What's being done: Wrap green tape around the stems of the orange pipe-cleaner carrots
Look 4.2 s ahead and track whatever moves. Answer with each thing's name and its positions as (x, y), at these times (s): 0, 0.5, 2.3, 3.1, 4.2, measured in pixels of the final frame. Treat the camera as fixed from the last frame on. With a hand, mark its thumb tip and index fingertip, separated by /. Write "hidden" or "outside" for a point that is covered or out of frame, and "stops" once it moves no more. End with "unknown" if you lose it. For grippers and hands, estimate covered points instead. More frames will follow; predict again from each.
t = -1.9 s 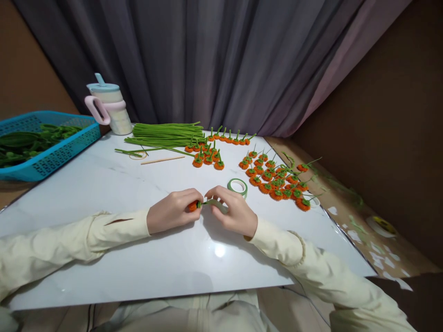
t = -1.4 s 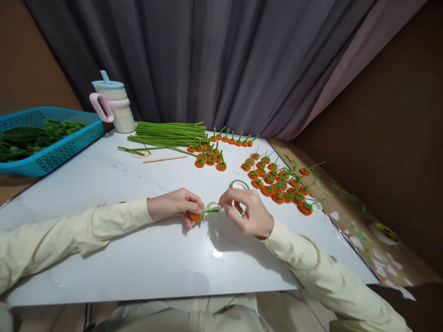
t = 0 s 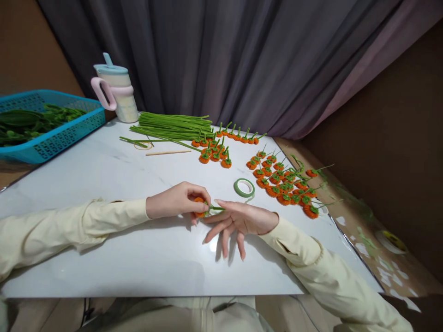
orange pipe-cleaner carrot with green stem: (201, 208) (202, 219) (199, 177) (202, 178) (220, 196)
left hand: (213, 210)/(210, 209) (213, 215)/(211, 218) (199, 183)/(203, 189) (204, 183)/(204, 188) (213, 196)/(214, 210)
right hand: (215, 201)/(203, 226) (220, 189)/(190, 225) (216, 189)/(209, 190) (210, 185)/(206, 189) (226, 198)/(223, 201)

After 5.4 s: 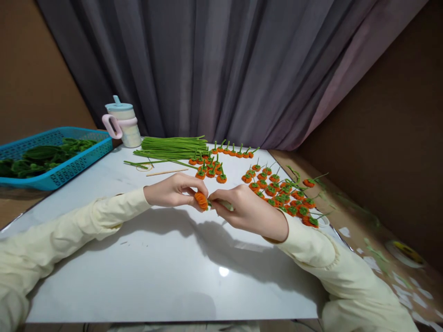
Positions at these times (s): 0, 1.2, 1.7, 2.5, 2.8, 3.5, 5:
orange pipe-cleaner carrot with green stem: (202, 201) (189, 204) (188, 194) (186, 198) (189, 204) (189, 206) (190, 208)
left hand: (205, 204)/(205, 204) (190, 210)/(191, 201) (187, 199)/(190, 188) (189, 205)/(189, 200) (185, 206)/(193, 200) (181, 207)/(191, 202) (183, 210)/(196, 203)
right hand: (217, 205)/(207, 207) (200, 206)/(198, 204) (204, 197)/(207, 199) (204, 195)/(204, 193) (200, 205)/(203, 196) (199, 206)/(208, 201) (195, 206)/(198, 208)

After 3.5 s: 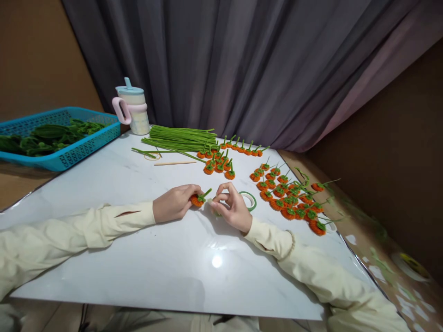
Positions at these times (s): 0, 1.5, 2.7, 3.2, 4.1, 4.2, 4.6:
left hand: (190, 200)/(201, 196) (193, 203)/(206, 198) stops
right hand: (211, 202)/(219, 196) (206, 200)/(208, 202) (207, 201)/(211, 195) stops

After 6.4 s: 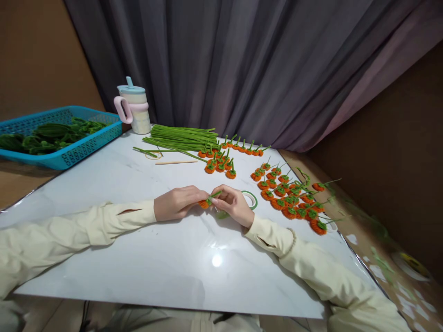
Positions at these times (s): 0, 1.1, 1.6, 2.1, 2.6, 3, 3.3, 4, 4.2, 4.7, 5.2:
left hand: (196, 202)/(212, 200) (195, 200)/(211, 203) (197, 200)/(211, 203) (196, 201)/(211, 202) (196, 199)/(211, 202) (196, 200)/(208, 200) (198, 212)/(210, 199) (205, 205)/(205, 203) (205, 205)/(204, 203) (207, 207)/(204, 204) (209, 205)/(204, 205)
right hand: (211, 200)/(212, 198) (210, 201)/(212, 198) (211, 202)/(211, 198) (210, 201)/(211, 198) (209, 200)/(209, 199) (213, 201)/(210, 201) (216, 201)/(210, 201) (209, 201)/(208, 202) (208, 204)/(208, 202) (208, 205)/(208, 204) (213, 206)/(208, 208)

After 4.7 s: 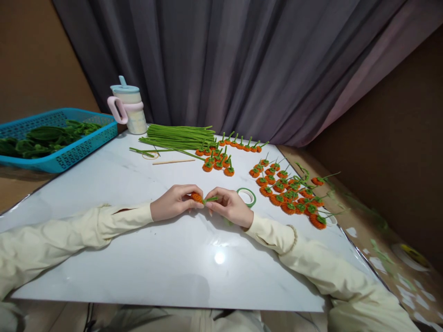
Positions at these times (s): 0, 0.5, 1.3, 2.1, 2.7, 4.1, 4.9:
orange pipe-cleaner carrot with green stem: (199, 198) (199, 201) (197, 207) (200, 210) (201, 212) (204, 205) (201, 206)
left hand: (204, 205)/(201, 203) (206, 203)/(201, 203) (204, 202)/(202, 208) (202, 215)/(205, 210) (204, 214)/(202, 213) (209, 206)/(205, 205) (204, 213)/(205, 211)
right hand: (205, 204)/(206, 202) (210, 205)/(206, 206) (212, 214)/(202, 210) (209, 210)/(211, 210) (208, 212)/(208, 212) (212, 206)/(212, 207) (213, 210)/(212, 210)

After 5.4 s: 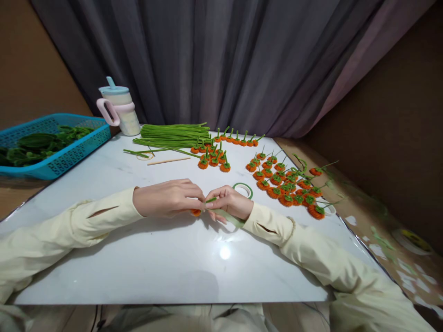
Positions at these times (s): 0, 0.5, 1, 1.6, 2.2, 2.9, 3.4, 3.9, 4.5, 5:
orange pipe-cleaner carrot with green stem: (197, 210) (195, 206) (192, 204) (192, 201) (194, 206) (193, 204) (193, 207) (193, 205) (194, 210) (193, 209)
left hand: (195, 205)/(204, 216) (197, 214)/(198, 212) (192, 211)/(195, 208) (193, 203)/(196, 203) (195, 209)/(197, 206) (195, 207)/(197, 206) (193, 207)/(197, 209) (194, 205)/(198, 206) (195, 211)/(200, 211) (195, 212)/(200, 210)
right hand: (207, 207)/(208, 209) (203, 210)/(201, 211) (207, 211)/(199, 209) (201, 207)/(200, 208) (206, 210)/(201, 208) (221, 190)/(210, 186) (245, 194)/(230, 196) (216, 223)/(214, 216) (202, 216)/(203, 223) (201, 213)/(205, 225)

